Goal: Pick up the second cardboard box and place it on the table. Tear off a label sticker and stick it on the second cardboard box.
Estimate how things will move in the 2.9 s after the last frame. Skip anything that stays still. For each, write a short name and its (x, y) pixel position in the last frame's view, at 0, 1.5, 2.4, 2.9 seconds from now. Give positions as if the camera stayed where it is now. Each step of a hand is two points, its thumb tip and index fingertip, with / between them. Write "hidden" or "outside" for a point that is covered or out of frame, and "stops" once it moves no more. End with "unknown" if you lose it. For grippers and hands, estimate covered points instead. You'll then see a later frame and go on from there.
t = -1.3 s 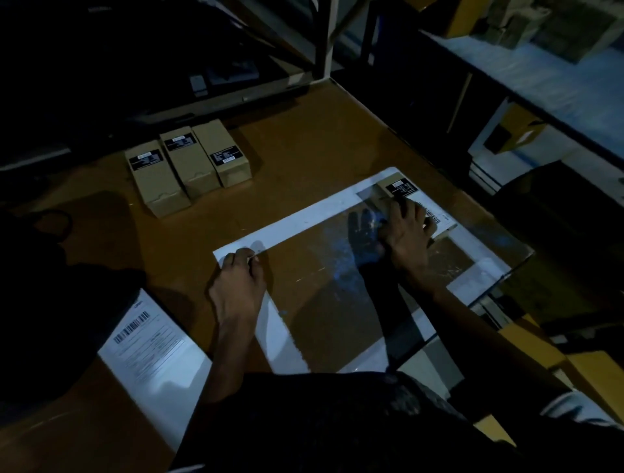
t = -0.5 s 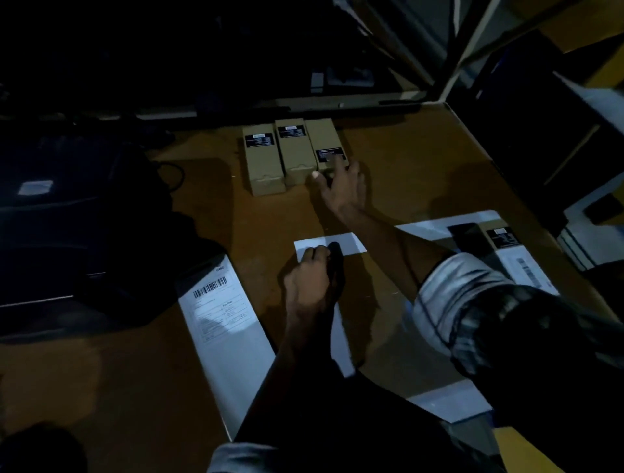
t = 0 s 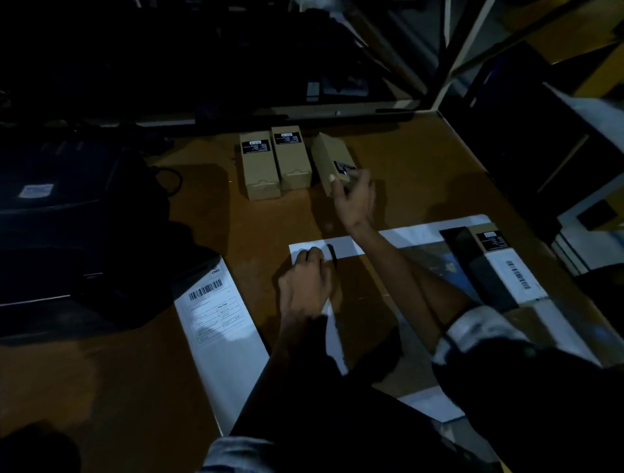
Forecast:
small cardboard box with black sticker: (334, 163) (450, 299) (417, 325) (421, 329)
left hand: (323, 258)/(318, 256) (464, 338)/(406, 300) (375, 355)/(357, 308) (258, 330)/(234, 305)
right hand: (333, 179)/(349, 176) (475, 339)/(472, 311) (428, 341)/(443, 286) (319, 354)/(303, 322)

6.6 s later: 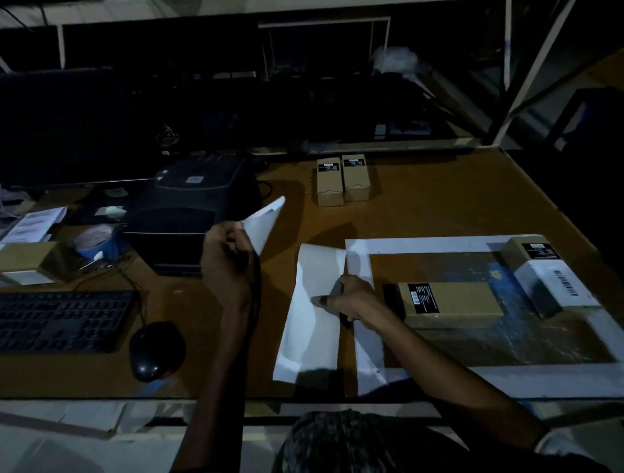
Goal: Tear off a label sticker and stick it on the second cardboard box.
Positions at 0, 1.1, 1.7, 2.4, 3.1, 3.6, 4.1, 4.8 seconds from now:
white barcode label sticker: (261, 224) (386, 244) (387, 260) (392, 259) (382, 249) (377, 253) (362, 282) (411, 287)
white strip of shipping labels: (311, 314) (314, 317) (315, 320) (311, 320) (317, 196) (313, 255) stops
left hand: (233, 227)/(237, 230) (335, 272)/(303, 262) (332, 299)/(297, 267) (334, 271)/(335, 248) (285, 184)/(298, 179) (305, 306)/(309, 293) (333, 258)/(330, 260) (388, 254)/(386, 258)
right hand: (314, 299)/(332, 294) (403, 230)/(405, 222) (402, 243)/(401, 235) (407, 242)/(407, 237) (399, 232)/(400, 227) (390, 239)/(392, 232) (369, 259)/(368, 252) (406, 296)/(431, 285)

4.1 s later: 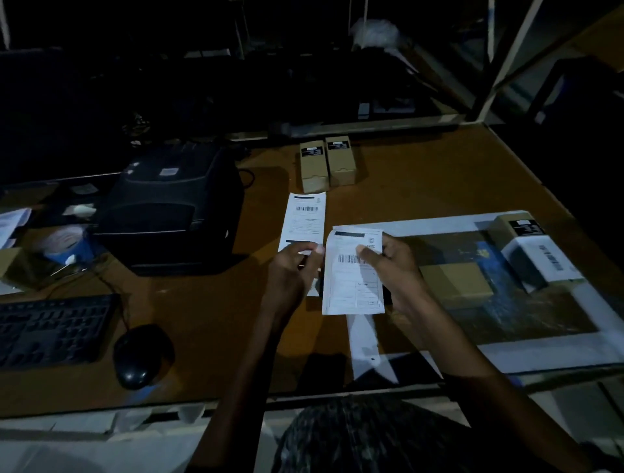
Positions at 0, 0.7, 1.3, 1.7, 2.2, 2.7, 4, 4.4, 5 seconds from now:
white barcode label sticker: (353, 271) (403, 274) (453, 275) (497, 276) (494, 286) (471, 287) (460, 290) (459, 291) (457, 294)
left hand: (321, 249)/(319, 251) (378, 242)/(376, 246) (444, 245)/(409, 203) (488, 227)/(483, 226) (490, 248)/(485, 237) (467, 245)/(461, 250) (460, 253)/(448, 258) (458, 255)/(449, 260) (455, 258)/(446, 261)
right hand: (359, 247)/(357, 240) (398, 284)/(423, 270) (458, 296)/(452, 286) (503, 301)/(501, 289) (502, 309)/(500, 304) (486, 313)/(500, 292) (478, 303)/(479, 296) (476, 305)/(476, 297) (473, 306)/(474, 300)

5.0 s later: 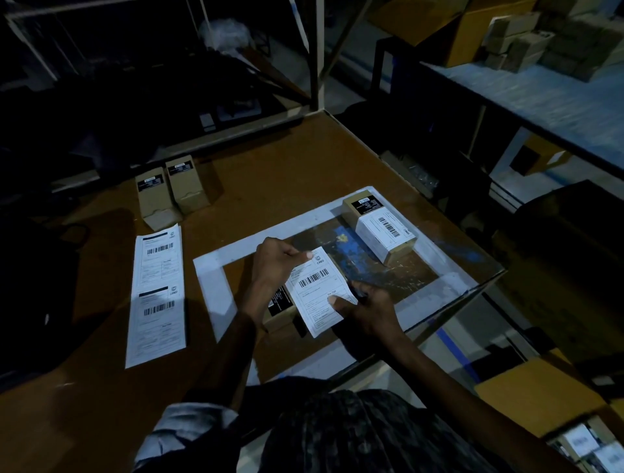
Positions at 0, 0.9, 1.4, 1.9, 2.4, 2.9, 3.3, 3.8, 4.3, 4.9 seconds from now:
left hand: (312, 255)/(306, 261) (291, 247)/(267, 232) (298, 266)/(256, 245) (280, 268)/(259, 248) (257, 269)/(252, 249) (257, 273)/(250, 251) (258, 273)/(252, 250) (292, 272)/(288, 264) (290, 269)/(288, 269) (273, 268)/(271, 262)
right hand: (332, 299)/(334, 292) (333, 298)/(336, 293) (338, 280)/(354, 291) (302, 297)/(320, 267) (277, 314)/(286, 272) (281, 306)/(289, 266) (266, 310)/(277, 271) (310, 274)/(303, 254) (317, 273)/(304, 255) (298, 273)/(292, 282)

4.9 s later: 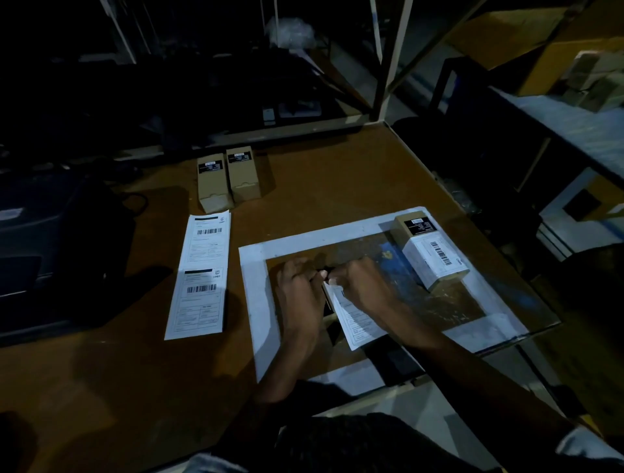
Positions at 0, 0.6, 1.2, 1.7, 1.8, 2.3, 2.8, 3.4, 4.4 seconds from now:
white barcode label sticker: (358, 309) (356, 311) (360, 311) (363, 308) (362, 308) (364, 307) (363, 309) (352, 262) (351, 260)
left hand: (318, 272)/(315, 266) (309, 271)/(312, 277) (305, 270)/(312, 280) (302, 275)/(305, 281) (302, 274)/(306, 280) (310, 276)/(312, 274) (321, 325)/(300, 292) (307, 282)/(300, 277) (341, 298)/(343, 265)
right hand: (340, 281)/(334, 289) (348, 281)/(333, 281) (338, 278)/(323, 278) (374, 265)/(365, 270) (373, 261)/(368, 269) (395, 300)/(386, 278) (393, 319)/(384, 292) (375, 279)/(380, 294) (363, 297)/(356, 269)

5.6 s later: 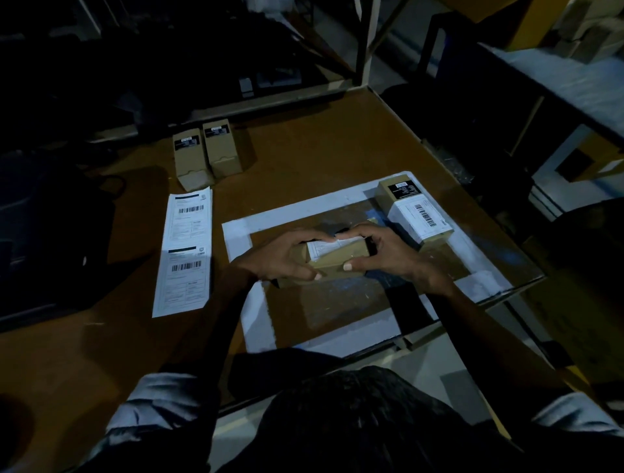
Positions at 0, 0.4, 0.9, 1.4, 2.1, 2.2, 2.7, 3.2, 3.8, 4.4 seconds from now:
white barcode label sticker: (334, 247) (338, 253) (338, 252) (336, 252) (327, 242) (325, 242) (326, 242) (326, 244) (329, 244) (333, 265)
left hand: (319, 274)/(332, 239) (319, 274)/(333, 246) (315, 278)/(324, 269) (308, 284)/(310, 277) (314, 268)/(284, 229) (314, 272)/(282, 229) (319, 272)/(287, 233) (321, 272)/(285, 234) (320, 274)/(288, 234) (297, 288)/(297, 240)
right hand: (344, 264)/(337, 234) (345, 264)/(340, 241) (348, 271)/(345, 256) (349, 276)/(361, 268) (302, 278)/(309, 242) (307, 271)/(314, 235) (307, 266)/(318, 229) (342, 245)/(345, 215) (325, 255)/(328, 225) (356, 266)/(357, 244)

